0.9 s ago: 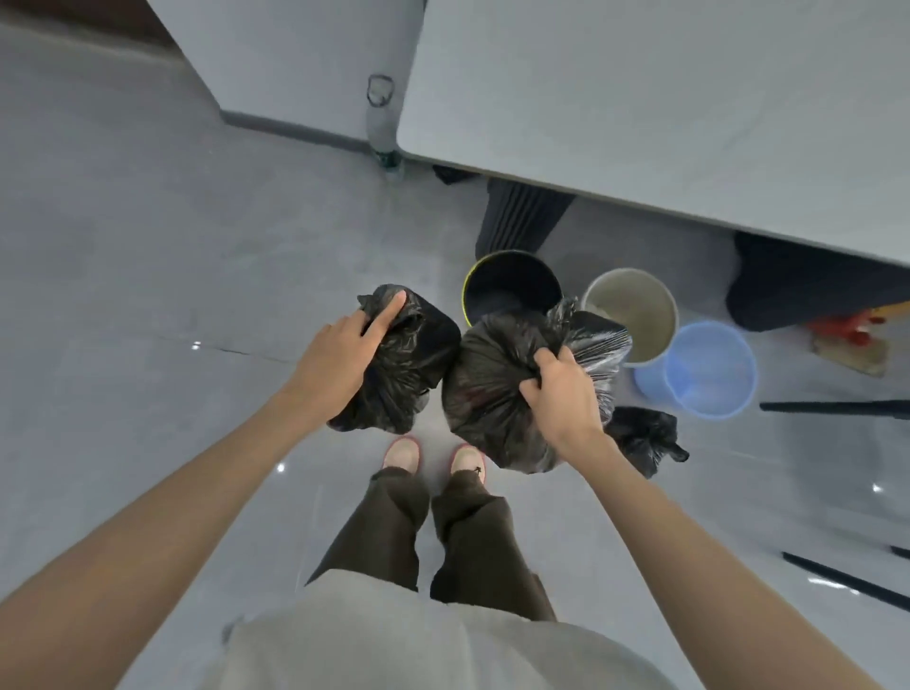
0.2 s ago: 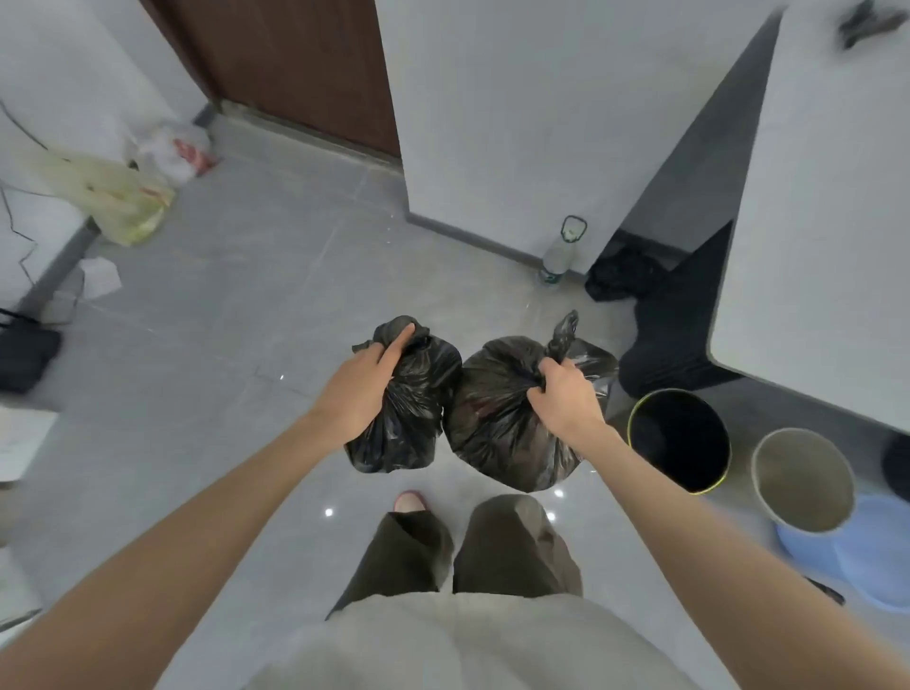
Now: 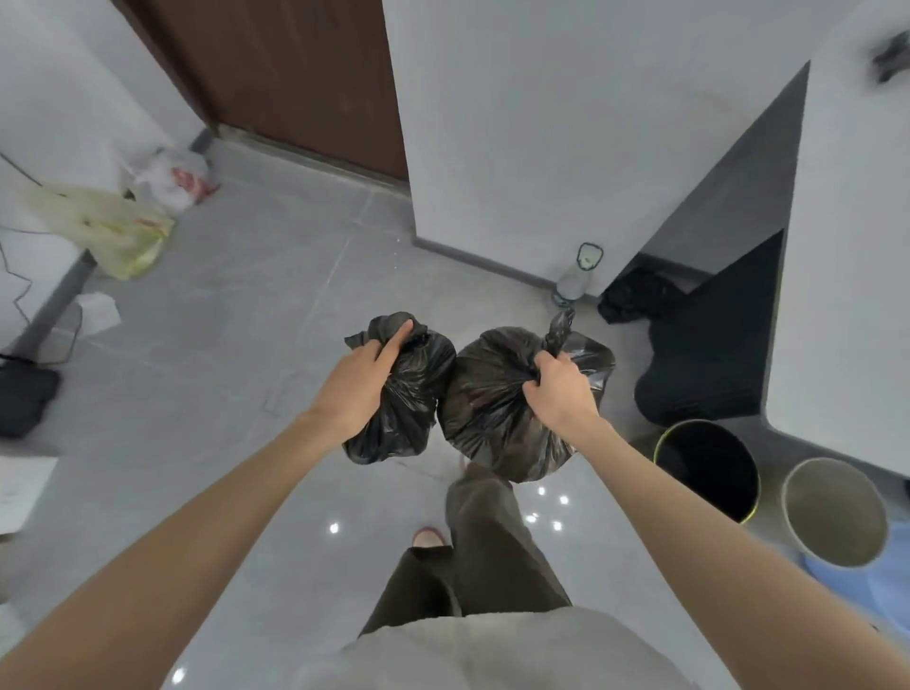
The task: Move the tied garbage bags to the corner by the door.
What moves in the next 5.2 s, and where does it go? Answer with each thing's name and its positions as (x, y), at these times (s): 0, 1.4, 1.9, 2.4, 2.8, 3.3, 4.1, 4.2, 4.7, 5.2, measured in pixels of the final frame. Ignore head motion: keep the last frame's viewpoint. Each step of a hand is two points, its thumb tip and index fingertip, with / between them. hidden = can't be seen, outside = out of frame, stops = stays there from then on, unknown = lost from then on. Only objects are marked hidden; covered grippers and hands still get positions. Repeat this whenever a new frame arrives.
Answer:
small black tied garbage bag: (400, 390) (420, 251) (418, 256) (414, 253) (411, 263) stops
round brownish-black tied garbage bag: (518, 400) (479, 282) stops
left hand: (377, 373)/(402, 314) (407, 234)/(435, 213) (416, 238)/(436, 218) (410, 236)/(422, 213) (410, 219)/(420, 197) (419, 115)/(433, 92) (462, 84)/(503, 72) (489, 129)/(530, 121) (860, 570)/outside outside
right hand: (534, 379)/(538, 377) (482, 258)/(484, 253) (473, 259)/(475, 257) (469, 262)/(481, 253) (458, 241)/(467, 232) (460, 140)/(466, 136) (519, 181)/(544, 173) (539, 234)/(567, 226) outside outside

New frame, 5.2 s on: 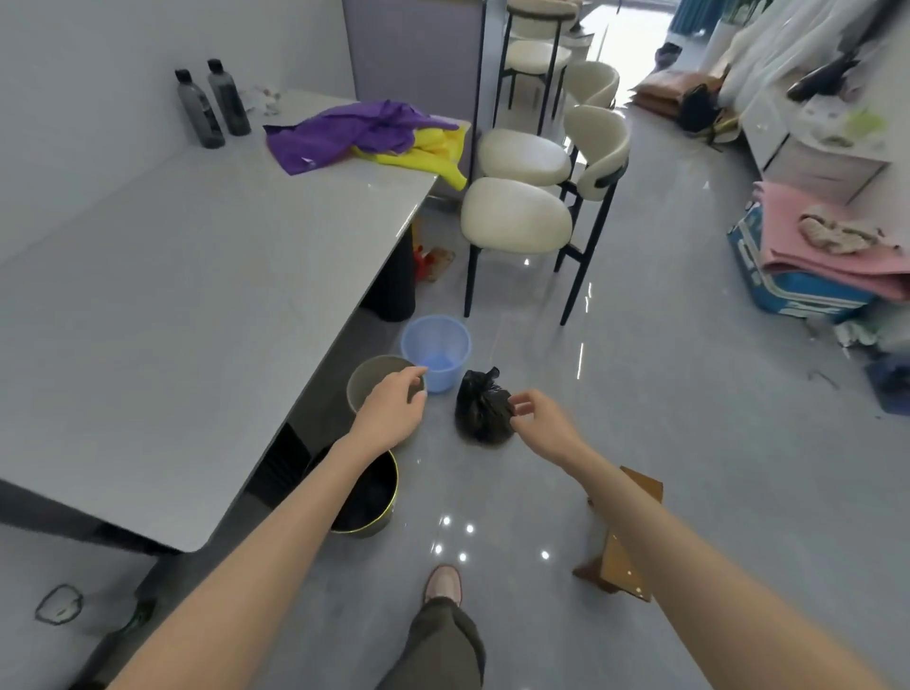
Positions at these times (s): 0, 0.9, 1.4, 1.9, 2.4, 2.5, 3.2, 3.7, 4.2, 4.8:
black tied garbage bag: (485, 408) (485, 408) (485, 408) (485, 408) (477, 362) (476, 349) (412, 421) outside outside outside
left hand: (422, 391)/(425, 365) (459, 314)/(455, 311) (464, 374)/(459, 371) (461, 400)/(456, 396) (479, 355)/(456, 346) (475, 337)/(453, 329) (401, 421)/(389, 422) outside outside outside
right hand: (516, 419)/(510, 401) (513, 314)/(507, 314) (498, 367)/(483, 366) (487, 389)/(478, 388) (475, 335)/(474, 340) (473, 319)/(475, 325) (400, 381)/(397, 387) outside outside outside

